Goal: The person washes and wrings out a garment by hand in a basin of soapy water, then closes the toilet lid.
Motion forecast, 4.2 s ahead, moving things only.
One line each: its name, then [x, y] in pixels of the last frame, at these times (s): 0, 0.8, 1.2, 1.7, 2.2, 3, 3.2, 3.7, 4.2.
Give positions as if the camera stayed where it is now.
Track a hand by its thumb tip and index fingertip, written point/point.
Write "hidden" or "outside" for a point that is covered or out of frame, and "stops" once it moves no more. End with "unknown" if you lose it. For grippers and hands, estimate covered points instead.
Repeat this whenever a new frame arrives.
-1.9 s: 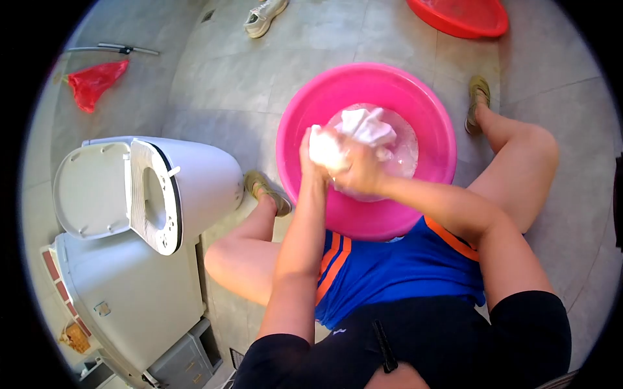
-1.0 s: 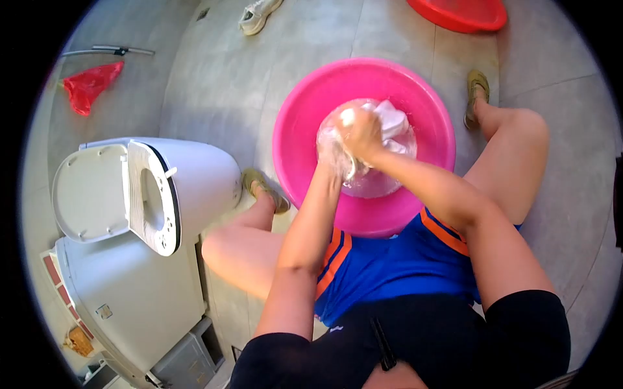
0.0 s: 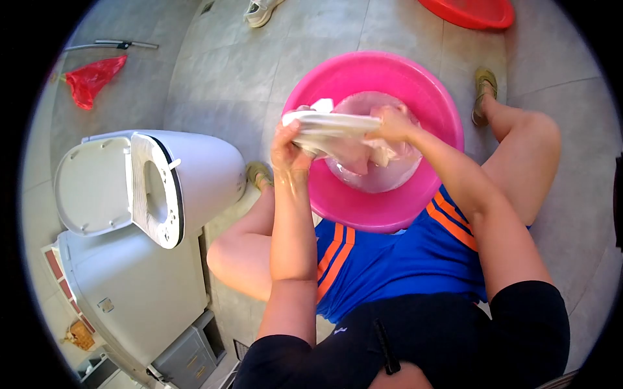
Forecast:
white garment: [343, 134] [381, 141] [370, 138] [362, 140] [356, 138] [371, 148] [385, 135] [369, 142] [355, 130]
left hand: [293, 122]/[304, 107] [331, 105]/[347, 105] [342, 102]/[354, 103] [338, 132]/[340, 128] [326, 137]/[317, 127] [340, 104]/[358, 100] [332, 100]/[352, 100] [344, 98]/[359, 100] [339, 112]/[340, 93]
right hand: [371, 138]/[374, 124] [331, 127]/[338, 128] [350, 101]/[354, 103] [371, 111]/[350, 96] [372, 127]/[371, 116] [341, 103]/[354, 91] [329, 116]/[337, 111] [358, 83]/[366, 91] [345, 112]/[332, 84]

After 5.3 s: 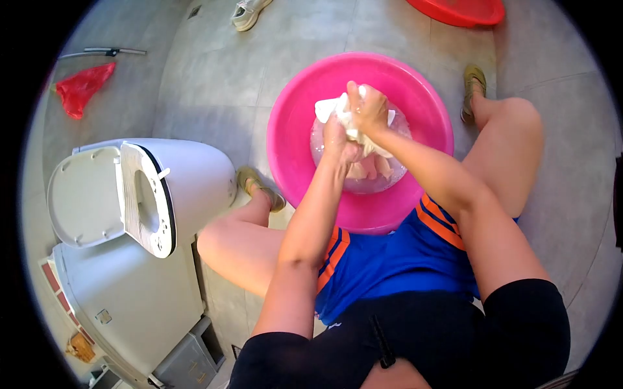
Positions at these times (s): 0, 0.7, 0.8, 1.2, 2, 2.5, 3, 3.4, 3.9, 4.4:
white garment: [358, 134] [350, 147] [351, 148] [338, 140] [351, 142] [345, 140] [333, 127] [344, 145] [324, 98] [329, 106]
left hand: [338, 100]/[351, 100] [333, 136]/[309, 110] [331, 139]/[321, 111] [298, 117]/[316, 115] [323, 116]/[340, 117] [311, 139]/[305, 144] [309, 109]/[316, 113] [337, 127]/[328, 127] [295, 81]/[306, 81] [324, 103]/[317, 105]
right hand: [343, 91]/[349, 106] [344, 135]/[331, 122] [342, 136]/[324, 125] [348, 122]/[346, 112] [331, 98]/[341, 97] [357, 117]/[362, 109] [328, 103]/[329, 106] [347, 133]/[341, 122] [324, 69]/[323, 76] [331, 107]/[332, 99]

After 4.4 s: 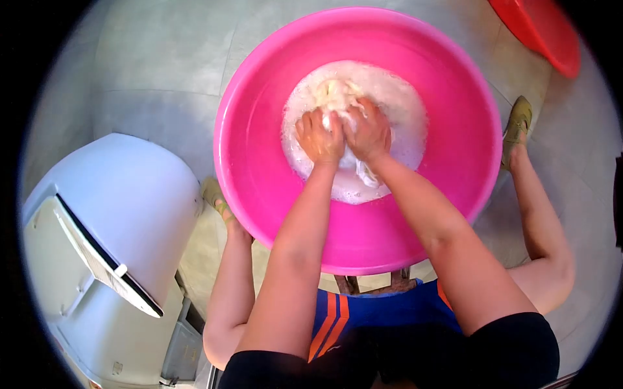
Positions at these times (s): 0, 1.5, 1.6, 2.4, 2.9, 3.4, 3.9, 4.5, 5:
white garment: [342, 119] [334, 107] [335, 97] [307, 96] [283, 133] [250, 179] [252, 168] [252, 170] [247, 184]
left hand: [336, 114]/[321, 110] [311, 74]/[307, 79] [310, 71]/[301, 61] [300, 95]/[290, 104] [236, 123]/[260, 105] [232, 165]/[248, 144] [249, 166]/[262, 146] [246, 160]/[258, 138] [244, 172]/[253, 149]
right hand: [345, 123]/[349, 108] [342, 57]/[350, 54] [347, 53]/[327, 67] [358, 58]/[356, 52] [323, 185]/[308, 175] [309, 93]/[319, 72] [332, 176]/[319, 164] [343, 175]/[332, 159] [315, 97]/[314, 71]

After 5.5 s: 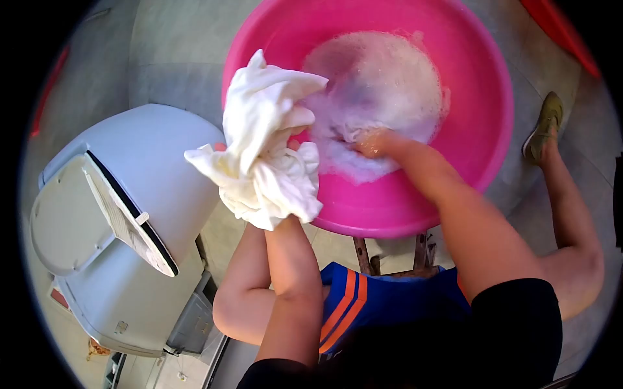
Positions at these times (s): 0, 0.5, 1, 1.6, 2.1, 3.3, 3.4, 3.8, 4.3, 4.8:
white garment: [265, 146] [352, 115] [329, 246] [345, 134] [361, 111] [367, 96] [363, 87] [360, 85] [345, 87] [373, 114]
small yellow soap piece: hidden hidden [448, 323] hidden hidden outside hidden hidden hidden hidden
left hand: [271, 123]/[278, 105] [357, 143]/[349, 116] [206, 214]/[185, 176] [293, 135]/[266, 116] [333, 135]/[311, 110] [348, 127]/[313, 86] [350, 128]/[316, 87] [344, 119]/[316, 86] [299, 59]/[312, 54] [367, 108]/[351, 100]
right hand: [350, 149]/[339, 134] [403, 49]/[369, 55] unknown

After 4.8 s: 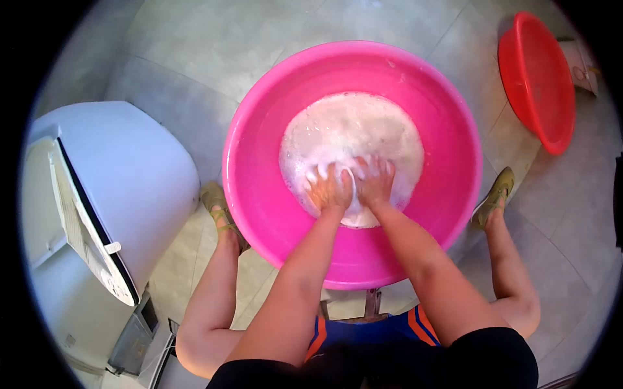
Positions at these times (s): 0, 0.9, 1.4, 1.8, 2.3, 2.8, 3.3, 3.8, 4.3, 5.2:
white garment: [348, 180] [346, 162] [354, 152] [352, 158] [350, 152] [381, 209] [351, 155] [334, 180] [330, 190] [353, 166]
left hand: [344, 174]/[331, 163] [339, 145]/[324, 134] [329, 115]/[334, 121] [350, 156]/[338, 145] [313, 118]/[324, 121] [260, 189]/[280, 195] [337, 160]/[326, 136] [310, 159]/[361, 157] [357, 166]/[373, 154] [321, 150]/[314, 151]
right hand: [355, 174]/[360, 162] [347, 154]/[354, 135] [381, 99]/[360, 107] [352, 168]/[355, 147] [364, 116]/[359, 121] [489, 165]/[468, 143] [375, 157]/[406, 130] [362, 192]/[368, 176] [357, 178]/[377, 167] [390, 177]/[401, 154]

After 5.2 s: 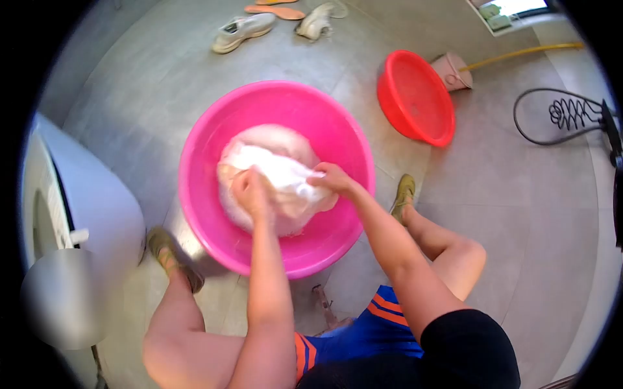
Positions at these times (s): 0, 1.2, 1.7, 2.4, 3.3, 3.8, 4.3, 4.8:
white garment: [280, 180] [287, 179] [276, 177] [274, 185] [273, 188] [293, 184] [293, 183] [328, 214]
left hand: [258, 166]/[251, 172] [272, 172]/[283, 165] [312, 172]/[297, 162] [236, 165]/[239, 171] [270, 165]/[275, 161] [281, 166]/[282, 161] [295, 134]/[288, 126] [247, 191]/[229, 148]
right hand: [309, 182]/[313, 170] [274, 189]/[283, 187] [308, 196]/[297, 152] [276, 166]/[273, 150] [265, 185]/[273, 175] [293, 150]/[302, 149] [290, 216]/[283, 194] [394, 131]/[375, 127]

